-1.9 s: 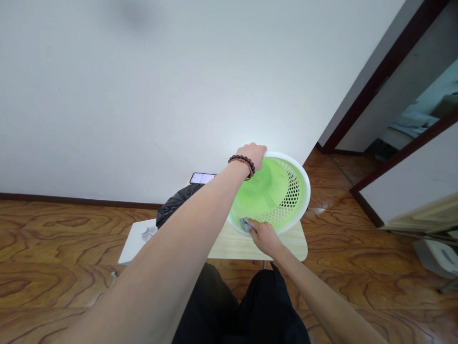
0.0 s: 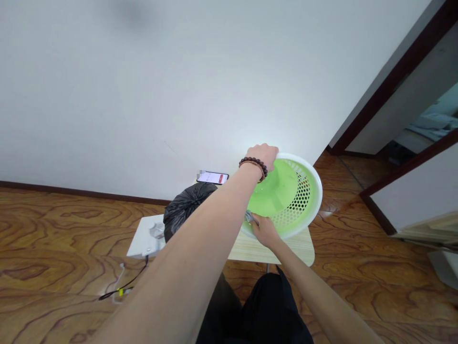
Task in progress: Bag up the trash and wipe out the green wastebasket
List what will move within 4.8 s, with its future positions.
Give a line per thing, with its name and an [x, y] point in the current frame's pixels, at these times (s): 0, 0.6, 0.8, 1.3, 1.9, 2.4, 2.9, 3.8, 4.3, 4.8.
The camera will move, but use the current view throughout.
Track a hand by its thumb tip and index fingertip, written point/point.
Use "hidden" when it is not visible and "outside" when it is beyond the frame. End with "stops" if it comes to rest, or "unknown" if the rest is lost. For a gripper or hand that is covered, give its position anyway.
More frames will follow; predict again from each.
green plastic wastebasket: [281, 195] [280, 196] [282, 196] [278, 195] [275, 197] [270, 194] [276, 196] stops
small gray wiping cloth: [249, 217] [260, 206] [253, 208] [259, 236] [262, 231] [268, 231] [254, 209] [260, 210] [255, 227] [264, 211]
left hand: [269, 164]/[273, 157] [272, 162]/[275, 157] [271, 163]/[274, 157] [271, 163]/[274, 156] [264, 163]/[258, 159] [269, 160]/[278, 145] [267, 162]/[277, 152] stops
right hand: [254, 221]/[249, 222] [265, 212]/[260, 206] [254, 211]/[250, 210] [269, 239]/[257, 232] [270, 237]/[263, 226] [270, 241]/[267, 232] [259, 211]/[257, 211] [268, 216]/[263, 212] [263, 231]/[254, 227] [272, 219]/[263, 212]

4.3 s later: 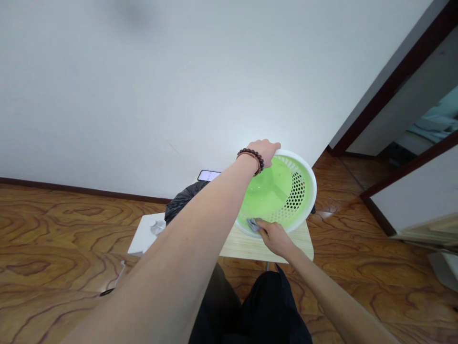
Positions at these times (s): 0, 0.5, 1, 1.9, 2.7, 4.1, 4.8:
small gray wiping cloth: [253, 225] [263, 209] [252, 219] [253, 210] [261, 208] [257, 227] [249, 206]
right hand: [261, 228]/[252, 224] [270, 216]/[261, 209] [262, 222]/[255, 218] [259, 214]/[256, 211] [267, 209]/[263, 207] [265, 232]/[256, 226] [254, 211]/[252, 210]

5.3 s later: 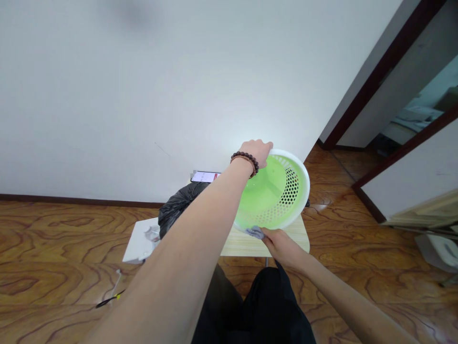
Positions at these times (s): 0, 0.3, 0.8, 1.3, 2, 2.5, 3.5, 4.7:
small gray wiping cloth: [255, 232] [255, 201] [244, 223] [252, 202] [252, 227] [241, 205] [241, 207] [237, 211]
right hand: [265, 235]/[257, 235] [261, 208]/[256, 204] [254, 229]/[243, 222] [259, 209]/[254, 204] [261, 229]/[256, 233] [246, 210]/[244, 206] [246, 213]/[243, 210] [244, 216]/[239, 212]

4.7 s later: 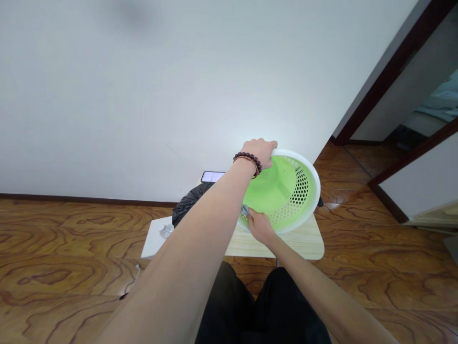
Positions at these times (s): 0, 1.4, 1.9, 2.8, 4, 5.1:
small gray wiping cloth: [245, 211] [262, 217] [252, 214] [246, 206] [249, 216] [257, 198]
left hand: [270, 159]/[273, 151] [274, 161]/[277, 152] [272, 161]/[276, 152] [272, 158]/[275, 151] [265, 157]/[263, 153] [272, 160]/[272, 152]
right hand: [251, 216]/[246, 212] [271, 224]/[262, 216] [260, 220]/[254, 212] [243, 214]/[241, 205] [252, 233]/[250, 214] [263, 204]/[259, 199]

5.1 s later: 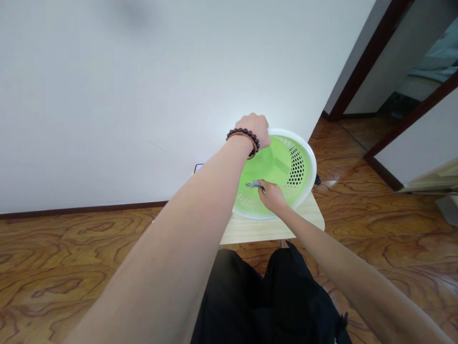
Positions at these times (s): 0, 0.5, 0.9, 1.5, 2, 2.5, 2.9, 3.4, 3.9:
small gray wiping cloth: [254, 184] [248, 194] [249, 191] [247, 192] [251, 194] [255, 193] [250, 196] [250, 190] [252, 190]
right hand: [261, 189]/[256, 185] [254, 196]/[252, 193] [257, 193]/[255, 194] [257, 196]/[251, 194] [258, 196]/[256, 194] [263, 196]/[260, 188] [250, 200]/[249, 195] [255, 195]/[254, 193] [257, 193]/[253, 191]

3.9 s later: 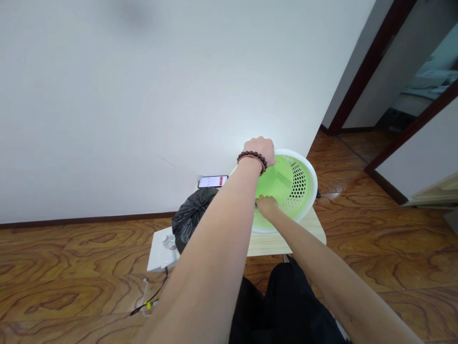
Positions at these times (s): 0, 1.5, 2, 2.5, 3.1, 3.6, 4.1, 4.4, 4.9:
right hand: [261, 205]/[257, 204] [273, 210]/[261, 202] [258, 212]/[255, 211] [264, 208]/[258, 205] [257, 203]/[256, 203] [260, 208]/[254, 205] [259, 204]/[257, 203] [259, 206]/[256, 203] [255, 208]/[251, 204]

